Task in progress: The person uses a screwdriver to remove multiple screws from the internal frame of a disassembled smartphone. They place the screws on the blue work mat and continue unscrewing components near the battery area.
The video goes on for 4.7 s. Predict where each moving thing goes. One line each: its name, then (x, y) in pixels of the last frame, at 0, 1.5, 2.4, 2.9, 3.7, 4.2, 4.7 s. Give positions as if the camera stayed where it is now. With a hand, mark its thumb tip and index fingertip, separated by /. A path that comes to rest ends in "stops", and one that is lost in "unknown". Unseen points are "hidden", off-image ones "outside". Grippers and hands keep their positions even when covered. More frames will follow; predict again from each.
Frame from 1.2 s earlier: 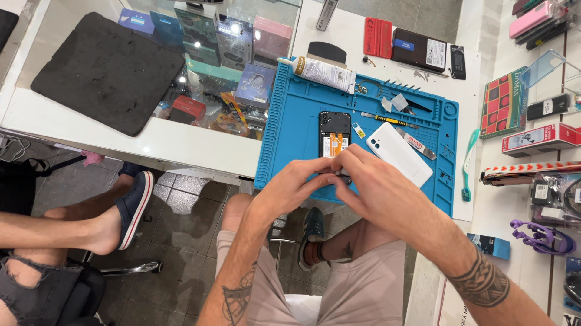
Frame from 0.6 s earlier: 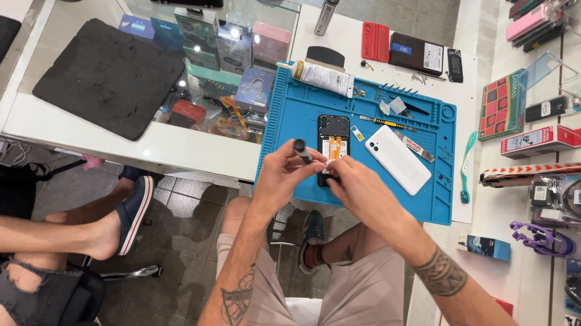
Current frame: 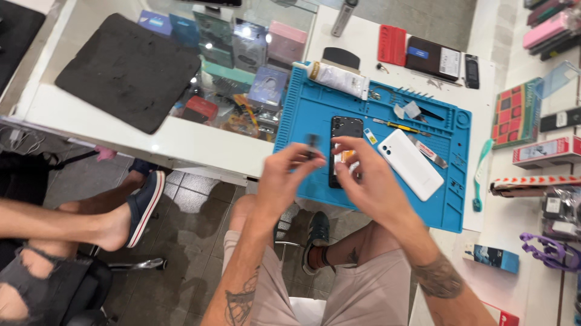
silver precision screwdriver with black cap: (311, 149) hidden hidden hidden (297, 149) (376, 173) (386, 178)
left hand: (324, 162)/(321, 154) (358, 190)/(362, 193) (372, 191)/(362, 182) (369, 191)/(368, 179) (322, 159)/(320, 155) (365, 182)/(372, 175) (372, 186)/(383, 178)
right hand: (337, 167)/(332, 142) (362, 189)/(363, 187) (365, 186)/(364, 182) (365, 190)/(367, 181) (325, 183)/(323, 177) (369, 185)/(374, 172) (379, 183)/(385, 178)

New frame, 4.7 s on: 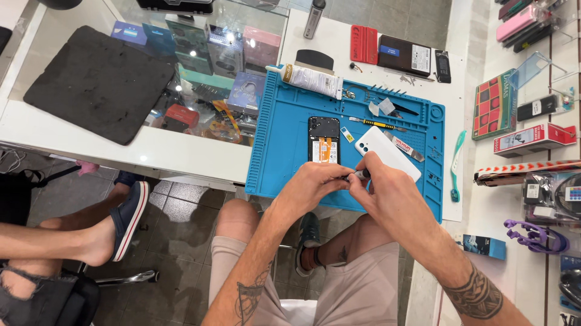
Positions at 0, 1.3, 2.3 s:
silver precision screwdriver with black cap: (360, 174) (344, 178) (315, 162)
left hand: (348, 183)/(358, 175) (348, 189)/(344, 185) (333, 171)/(318, 167)
right hand: (354, 179)/(360, 174) (348, 185)/(348, 173) (333, 188)/(337, 184)

